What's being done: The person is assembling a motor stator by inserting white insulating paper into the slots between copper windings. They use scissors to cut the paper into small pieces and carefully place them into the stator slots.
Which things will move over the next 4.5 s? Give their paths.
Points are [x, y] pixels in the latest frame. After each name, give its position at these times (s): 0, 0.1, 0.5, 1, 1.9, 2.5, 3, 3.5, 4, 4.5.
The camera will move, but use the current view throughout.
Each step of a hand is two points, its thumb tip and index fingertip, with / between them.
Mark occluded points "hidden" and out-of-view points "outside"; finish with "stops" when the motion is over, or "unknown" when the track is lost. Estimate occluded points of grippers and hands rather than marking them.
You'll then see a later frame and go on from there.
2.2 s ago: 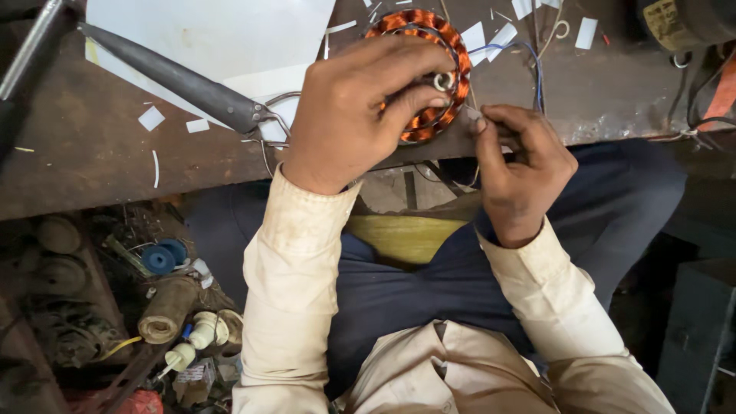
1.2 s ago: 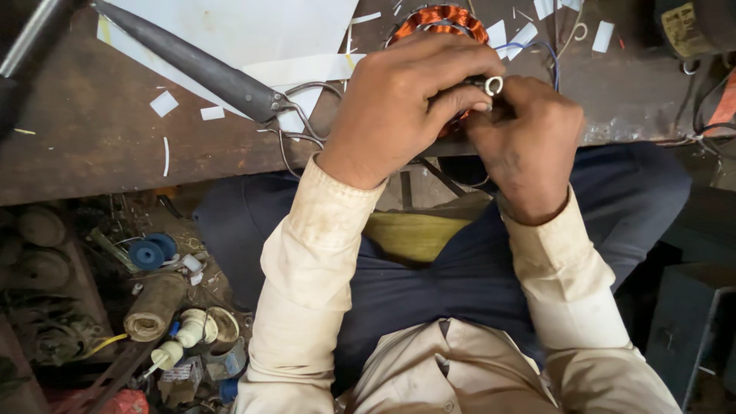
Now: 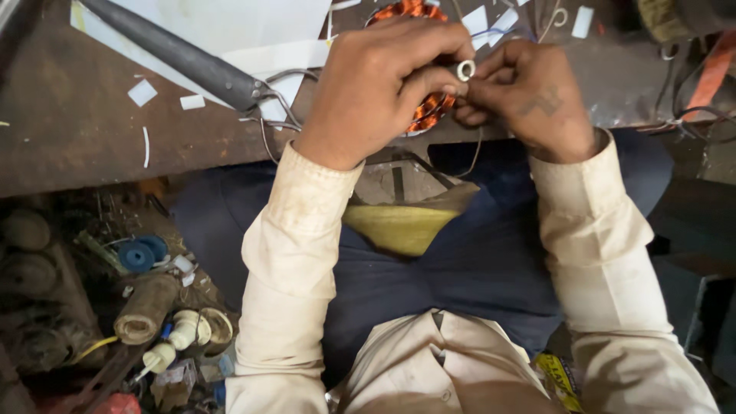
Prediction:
large metal scissors: [236, 90] [236, 90] [236, 90] [229, 91] [366, 211] [350, 186] [337, 171] [339, 172] [340, 176] [343, 170]
long white paper strip with yellow mark: [274, 59] [274, 59] [274, 59] [274, 59] [286, 60] [275, 41] [275, 37] [283, 46] [282, 46] [288, 41]
left hand: [463, 76]/[462, 47] [463, 76]/[462, 46] [420, 84]/[410, 40] [91, 45]/[63, 39] [259, 84]/[237, 67] [223, 53]/[204, 26] [222, 78]/[216, 63] [217, 80]/[212, 58] [214, 80]/[208, 65] [223, 81]/[216, 63]
right hand: [469, 83]/[478, 78] [467, 79]/[476, 76] [473, 117]/[484, 116] [297, 144]/[269, 96] [388, 259]/[373, 202] [363, 232]/[337, 177] [336, 215]/[320, 162] [341, 212]/[321, 165] [341, 216]/[322, 166] [344, 210]/[326, 166]

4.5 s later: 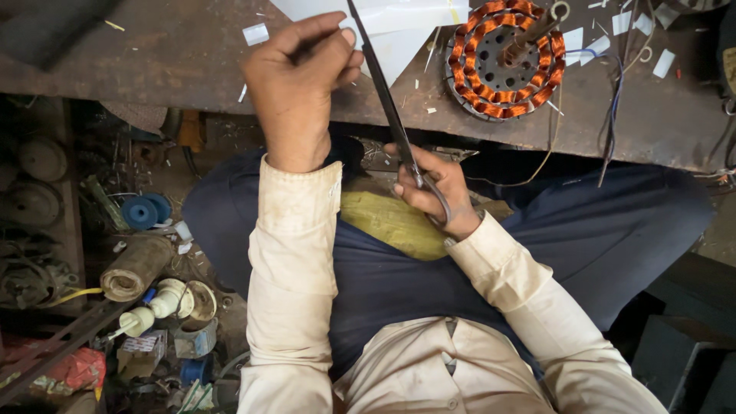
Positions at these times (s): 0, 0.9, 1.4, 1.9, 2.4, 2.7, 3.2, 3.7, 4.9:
copper-wound motor stator with shaft: [505, 60] [505, 60] [505, 60] [505, 60] [522, 69] [513, 76] [504, 75] [506, 75] [511, 80]
large metal scissors: [406, 155] [401, 142] [341, 33] [334, 42] stops
long white paper strip with yellow mark: [414, 15] [403, 28] stops
small white paper piece: [348, 29] outside [424, 43] [500, 79] [562, 107] [593, 109] [576, 116] [575, 115] hidden
left hand: [346, 35]/[341, 18] [318, 16]/outside [346, 22]/[342, 7] [530, 134]/[533, 119] [563, 80]/[578, 49] [528, 95]/[592, 48] [537, 85]/[578, 60] [550, 94]/[578, 68] [565, 66]/[568, 37]
right hand: [398, 193]/[389, 148] [388, 170]/[412, 117] [365, 97]/[371, 41] [570, 150]/[582, 146] [576, 116]/[584, 108] [603, 116]/[610, 112] [587, 124]/[597, 113] [583, 122]/[589, 114] [593, 114]/[600, 105]

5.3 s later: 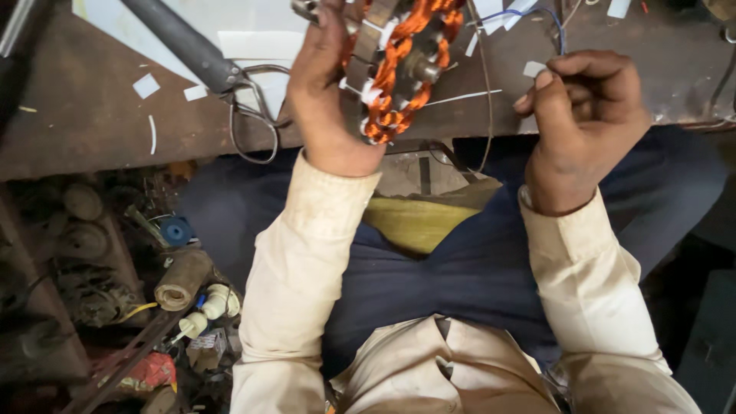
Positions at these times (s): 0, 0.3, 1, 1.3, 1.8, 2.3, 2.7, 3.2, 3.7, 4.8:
copper-wound motor stator with shaft: [397, 58] [419, 70] [404, 102] [400, 108] [401, 100] [401, 94] [411, 107] [425, 111] [430, 102] [468, 106]
small white paper piece: [534, 70] [524, 74] [509, 88] [502, 92] [491, 99] [486, 100] [500, 111] [521, 126] [548, 145] hidden
left hand: [313, 19]/[360, 1] [337, 35]/[396, 14] [334, 42]/[422, 17] [333, 39]/[419, 17] [342, 43]/[421, 24] [340, 46]/[411, 32] [334, 58]/[400, 46] [330, 69]/[389, 61] [325, 84]/[374, 71] [345, 97]/[367, 69]
right hand: [549, 71]/[564, 66] [538, 79]/[553, 71] [521, 91]/[534, 86] [524, 96]/[531, 90] [505, 99]/[517, 94] [502, 98]/[513, 93] [503, 100]/[516, 93] [507, 96]/[522, 97] [557, 144]/[560, 128] [440, 190]/[449, 179]

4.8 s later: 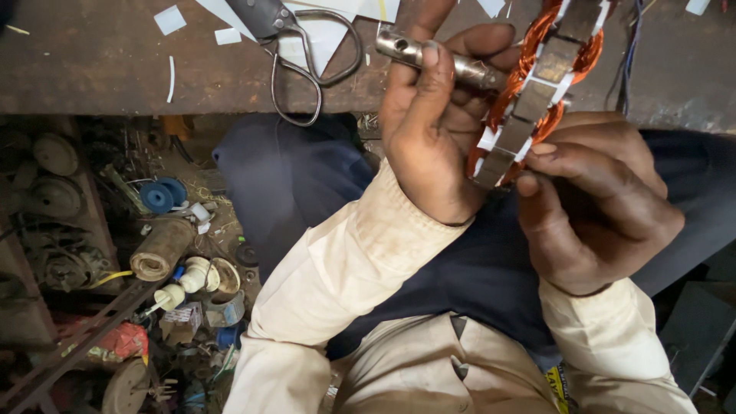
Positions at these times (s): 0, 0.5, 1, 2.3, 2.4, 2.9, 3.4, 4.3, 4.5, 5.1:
copper-wound motor stator with shaft: [541, 86] [544, 85] [576, 125] [579, 119] [578, 118] [582, 124] [589, 132] [550, 105] [544, 102] [522, 55]
small white paper piece: hidden [526, 188] hidden hidden hidden hidden hidden [509, 213] [535, 205] [580, 107]
left hand: [427, 54]/[449, 28] [431, 58]/[459, 29] [459, 73]/[499, 34] [457, 73]/[497, 37] [457, 72]/[495, 36] [459, 70]/[493, 39] [466, 75]/[497, 42] [454, 54]/[504, 27] [448, 51]/[493, 20] [546, 72]/[576, 15]
right hand: [522, 168]/[536, 156] [526, 188]/[559, 167] [494, 237]/[494, 242] [497, 228]/[480, 226] [499, 228]/[481, 225] [503, 238]/[489, 233] [503, 241]/[508, 238] [521, 221]/[540, 220] [553, 222]/[566, 219] [596, 114]/[610, 109]

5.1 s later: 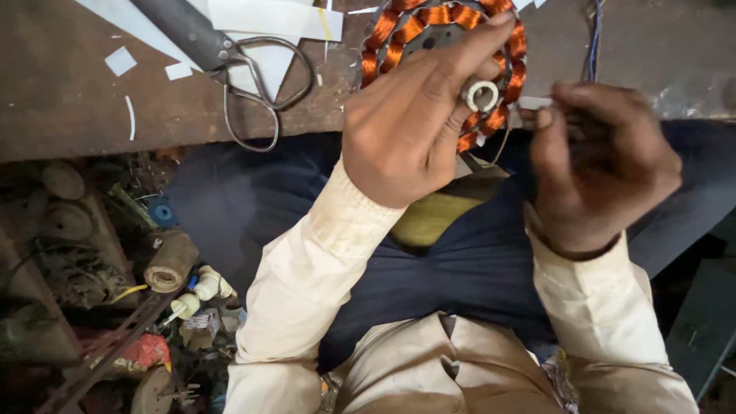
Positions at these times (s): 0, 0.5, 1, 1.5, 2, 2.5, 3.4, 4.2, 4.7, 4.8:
copper-wound motor stator with shaft: [443, 67] [449, 49] [443, 45] [446, 41] [447, 41] [453, 39] [446, 41] [458, 40] [456, 46] [454, 47]
small white paper piece: [535, 103] [509, 93] hidden hidden hidden [520, 77] hidden [526, 75] [523, 77] hidden
left hand: [475, 81]/[487, 22] [470, 60]/[498, 6] [471, 57]/[515, 2] [483, 61]/outside [483, 57]/[524, 0] [506, 65]/[515, 2] [503, 66]/[510, 5] [506, 64]/[531, 9] [502, 59]/[514, 10] [490, 42]/outside
right hand: [552, 110]/[565, 104] [530, 99]/[533, 90] [520, 99]/[510, 83] [526, 95]/[514, 87] [523, 93]/[510, 85] [526, 98]/[524, 91] [517, 93]/[513, 86] [520, 105]/[513, 87] [523, 103]/[518, 86] [532, 96]/[530, 83]

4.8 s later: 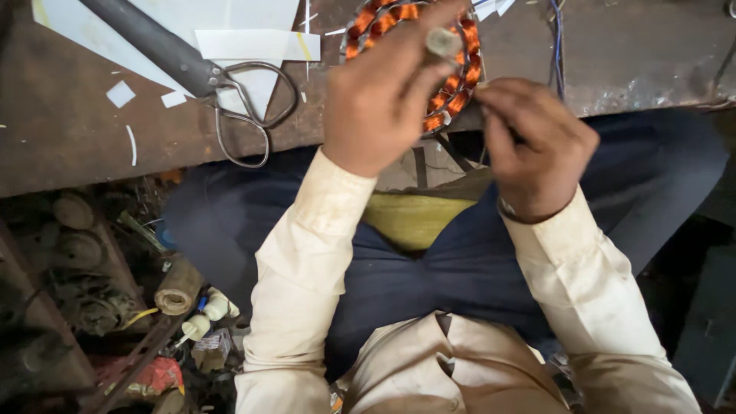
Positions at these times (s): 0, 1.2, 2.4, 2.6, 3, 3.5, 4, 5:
copper-wound motor stator with shaft: [412, 63] [471, 134] [476, 131] [474, 126] [419, 76] [366, 44] [368, 41] [356, 46]
left hand: [445, 56]/[443, 18] [398, 89]/[426, 41] [412, 84]/[437, 49] [404, 81]/[429, 47] [347, 46]/[356, 34] [377, 19]/outside [373, 73]/outside [353, 61]/outside
right hand: [498, 100]/[492, 89] [482, 195]/[582, 90] [491, 169]/[550, 47] [498, 171]/[554, 47] [528, 115]/[578, 46] [448, 109]/[491, 45] [420, 104]/[421, 87] [587, 128]/[591, 69]

